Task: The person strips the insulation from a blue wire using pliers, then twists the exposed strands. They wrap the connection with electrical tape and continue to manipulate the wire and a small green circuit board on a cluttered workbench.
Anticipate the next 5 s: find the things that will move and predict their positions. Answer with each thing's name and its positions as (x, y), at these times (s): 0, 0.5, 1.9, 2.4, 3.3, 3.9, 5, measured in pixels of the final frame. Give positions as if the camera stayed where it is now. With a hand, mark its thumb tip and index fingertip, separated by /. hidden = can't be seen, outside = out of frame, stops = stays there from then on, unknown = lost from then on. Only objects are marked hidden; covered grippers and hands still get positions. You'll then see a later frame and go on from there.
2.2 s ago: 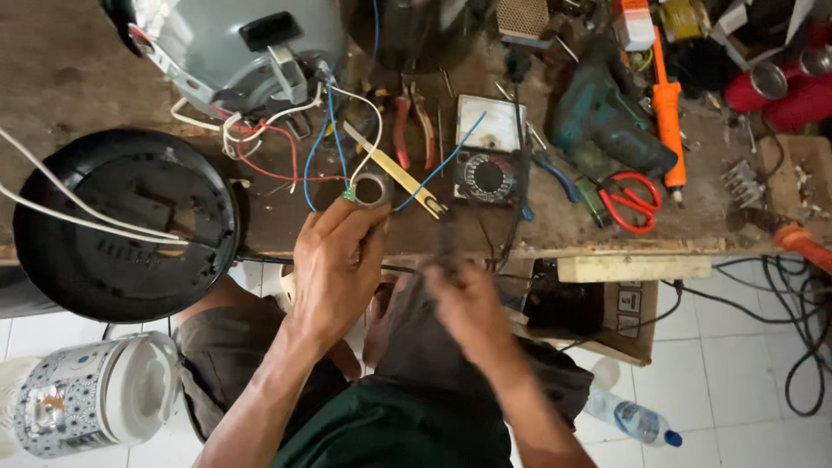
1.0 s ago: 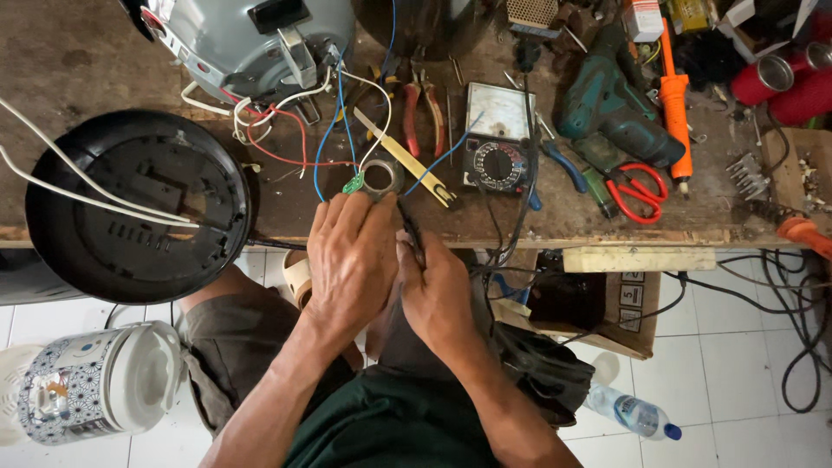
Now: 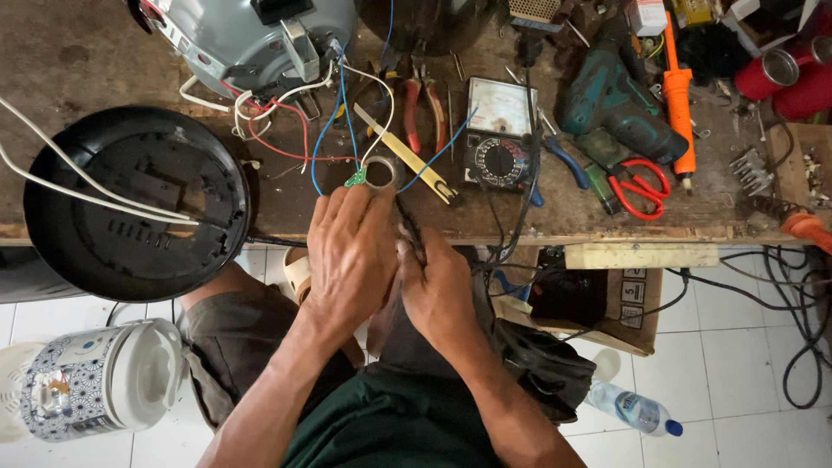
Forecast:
dark metal pliers: (411, 231) (409, 231) (417, 220) (410, 231) (382, 231) stops
short blue wire with thermal fuse: (439, 153) (437, 154) (416, 121) (418, 133) (395, 124) stops
blue rice cooker lead wire: (316, 148) (318, 150) (318, 137) (312, 144) (306, 135) (303, 133) (297, 136)
left hand: (386, 220)/(393, 203) (399, 230)/(392, 196) (383, 201)/(379, 190) (368, 200)/(374, 200) (344, 189)/(354, 194) stops
right hand: (399, 242)/(404, 235) (402, 240)/(406, 242) (411, 225)/(428, 230) (393, 225)/(395, 231) (367, 230)/(363, 228) stops

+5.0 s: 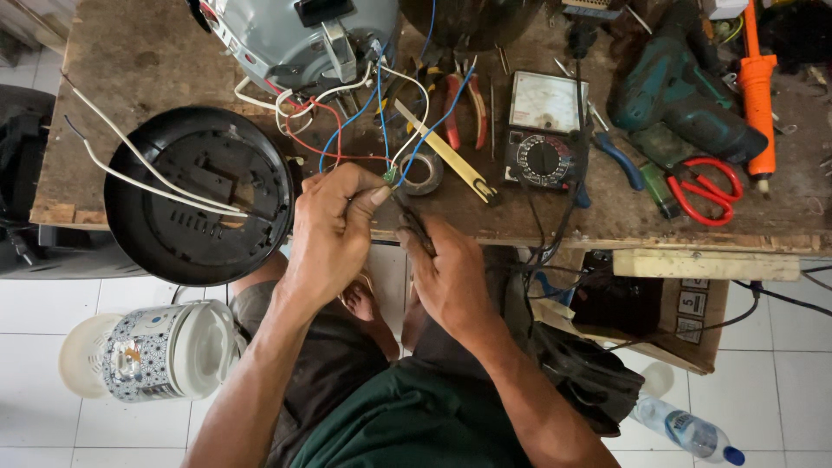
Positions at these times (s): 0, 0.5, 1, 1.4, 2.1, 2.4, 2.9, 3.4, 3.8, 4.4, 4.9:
dark metal pliers: (416, 227) (416, 228) (411, 233) (419, 231) (409, 245) (405, 251) (413, 247) (400, 258) (442, 254) (397, 159) (413, 164)
short blue wire with thermal fuse: (438, 122) (435, 123) (446, 132) (441, 125) (442, 138) (439, 149) (445, 161) (415, 204) hidden hidden hidden
blue rice cooker lead wire: (337, 133) (334, 132) (336, 133) (332, 144) (331, 149) (330, 153) (324, 152) (303, 147) (326, 151) (358, 147) (365, 149)
left hand: (383, 188)/(385, 191) (383, 188)/(384, 194) (381, 194)/(387, 193) (329, 214)/(321, 200) (412, 228)/(410, 211) (402, 228)/(401, 213) (364, 211)/(370, 201) (338, 206)/(344, 189) (350, 219)/(346, 207) (345, 230)/(351, 218) (360, 233)/(361, 219)
right hand: (404, 226)/(405, 224) (404, 227)/(405, 229) (392, 230)/(404, 225) (401, 232)/(407, 229) (396, 242)/(403, 240) (389, 252)/(399, 247) (394, 252)/(401, 252) (385, 272)/(385, 283) (406, 269)/(414, 279) (367, 189)/(374, 188) (377, 191)/(386, 194)

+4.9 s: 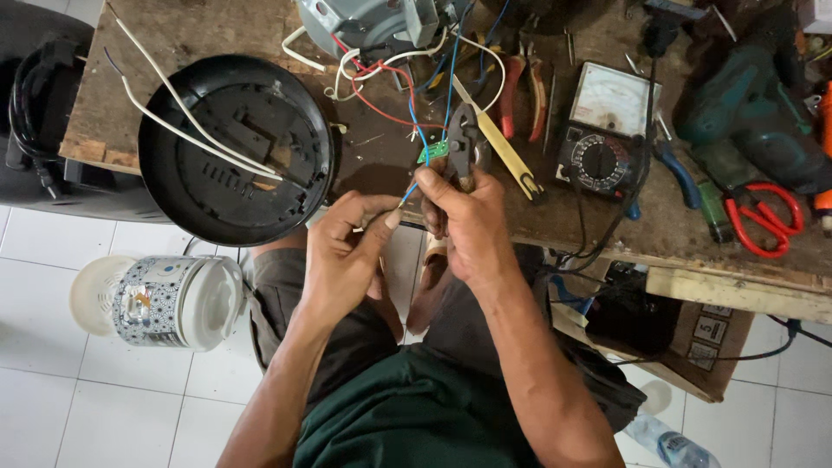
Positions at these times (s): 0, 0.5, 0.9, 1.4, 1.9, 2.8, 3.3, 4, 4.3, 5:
dark metal pliers: (462, 149) (459, 165) (445, 162) (433, 164) (436, 166) (438, 147) (435, 143) (440, 147) (450, 175) (414, 227)
short blue wire with thermal fuse: hidden hidden (386, 303) (344, 326) (365, 326) (381, 343) (400, 337) (399, 336) (395, 325) (360, 336)
blue rice cooker lead wire: (416, 126) (410, 136) (394, 134) (377, 133) (382, 133) (391, 138) (395, 134) (387, 134) (381, 135) (380, 138)
left hand: (400, 215)/(403, 201) (394, 223)/(393, 210) (386, 223)/(392, 214) (376, 229)/(375, 216) (384, 228)/(380, 215) (397, 242)/(393, 219) (396, 240)/(397, 210) (395, 238)/(392, 215) (386, 235)/(385, 212) (362, 238)/(375, 211)
right hand: (420, 172)/(428, 177) (412, 195)/(424, 181) (398, 199)/(411, 176) (390, 195)/(397, 170) (391, 197)/(399, 174) (391, 190)/(397, 159) (396, 183)/(399, 161) (400, 186)/(401, 165) (426, 196)/(413, 181) (415, 236)/(403, 199)

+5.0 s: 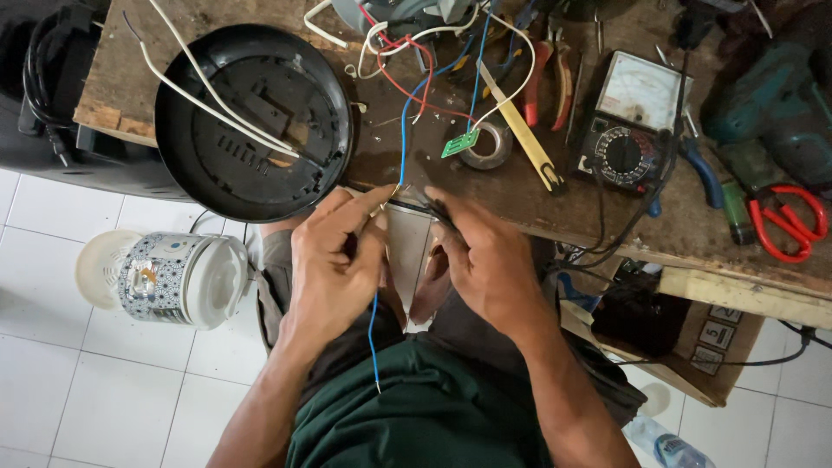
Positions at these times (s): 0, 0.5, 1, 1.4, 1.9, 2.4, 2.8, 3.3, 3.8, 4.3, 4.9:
dark metal pliers: (433, 212) (427, 212) (427, 210) (425, 211) (425, 211) (426, 217) (433, 220) (401, 215) (394, 209) (398, 217) (402, 223)
short blue wire with thermal fuse: (373, 319) (381, 322) (384, 323) (383, 325) (375, 330) (371, 330) (371, 321) (321, 278) (336, 274) (273, 273) (279, 280)
left hand: (380, 219)/(395, 192) (378, 225)/(397, 196) (374, 227)/(395, 196) (375, 226)/(395, 195) (372, 230)/(392, 198) (378, 230)/(394, 202) (374, 211)/(392, 197) (419, 216)/(427, 212) (399, 212)/(409, 192) (356, 177)/(384, 173) (365, 185)/(390, 183)
right hand: (433, 221)/(423, 182) (433, 228)/(425, 188) (431, 226)/(425, 183) (431, 225)/(425, 186) (420, 223)/(419, 189) (423, 228)/(430, 214) (419, 226)/(430, 224) (403, 234)/(425, 214) (399, 262)/(403, 246) (397, 251)/(397, 236) (398, 238)/(387, 225)

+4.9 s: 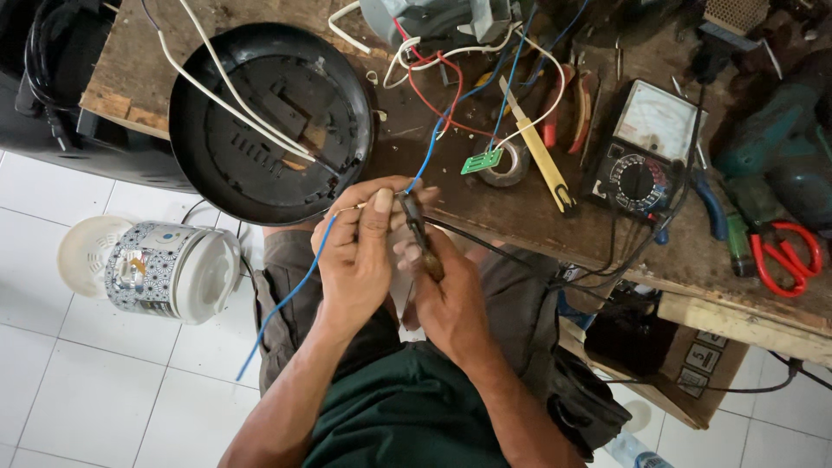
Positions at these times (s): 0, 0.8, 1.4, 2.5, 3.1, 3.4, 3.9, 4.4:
dark metal pliers: (420, 234) (420, 236) (429, 248) (400, 209) (391, 184) (419, 170) (427, 159) (417, 220)
short blue wire with thermal fuse: (296, 286) (313, 294) (312, 283) (296, 221) (268, 190) (293, 164) (304, 148) (331, 213)
blue rice cooker lead wire: (435, 127) (437, 132) (440, 129) (427, 115) (413, 98) (427, 90) (438, 90) (433, 141)
left hand: (395, 198)/(419, 197) (391, 203)/(412, 202) (428, 212)/(431, 195) (428, 193)/(422, 207) (418, 166)/(411, 200) (443, 160)/(421, 190) (451, 154)/(431, 180) (432, 214)/(421, 242)
right hand: (415, 249)/(404, 235) (412, 254)/(410, 259) (410, 247)/(414, 265) (397, 277)/(396, 258) (584, 181)/(586, 161) (588, 100)/(603, 86) (650, 74)/(651, 75) (473, 191)/(471, 180)

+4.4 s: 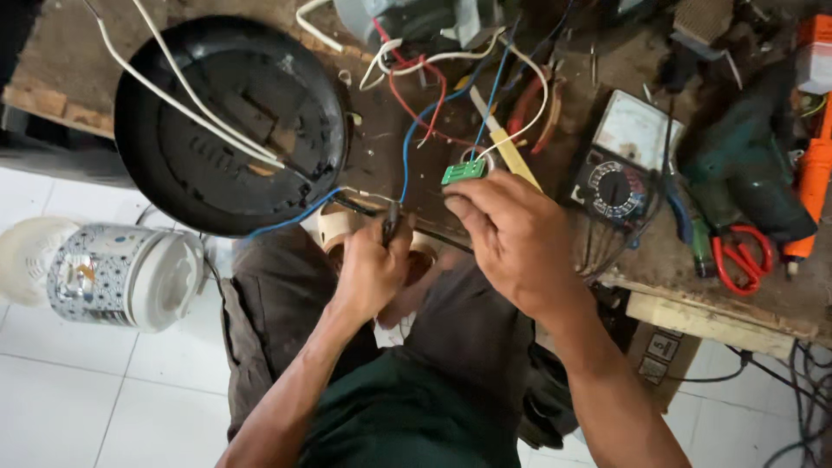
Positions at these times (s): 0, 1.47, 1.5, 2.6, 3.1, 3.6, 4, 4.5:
dark metal pliers: (391, 224) (390, 232) (390, 233) (396, 228) (391, 235) (382, 244) (364, 264) (443, 321)
short blue wire with thermal fuse: (299, 217) (292, 233) (292, 234) (295, 232) (311, 249) (335, 250) (308, 241) (307, 225)
blue rice cooker lead wire: (407, 140) (432, 147) (431, 148) (419, 144) (411, 144) (419, 134) (419, 142) (419, 142)
small thin metal tool: hidden (395, 210) (395, 211) (405, 207) (502, 271) hidden hidden hidden
left hand: (407, 218)/(395, 246) (398, 241)/(390, 255) (397, 242)/(388, 255) (396, 242)/(391, 255) (392, 248)/(385, 255) (393, 250)/(386, 264) (385, 262)/(394, 284) (448, 280)/(428, 242)
right hand: (451, 200)/(448, 187) (418, 213)/(412, 219) (419, 213)/(412, 219) (421, 213)/(419, 211) (409, 218)/(409, 210) (436, 200)/(436, 197) (429, 254)/(430, 243) (421, 333)/(419, 312)

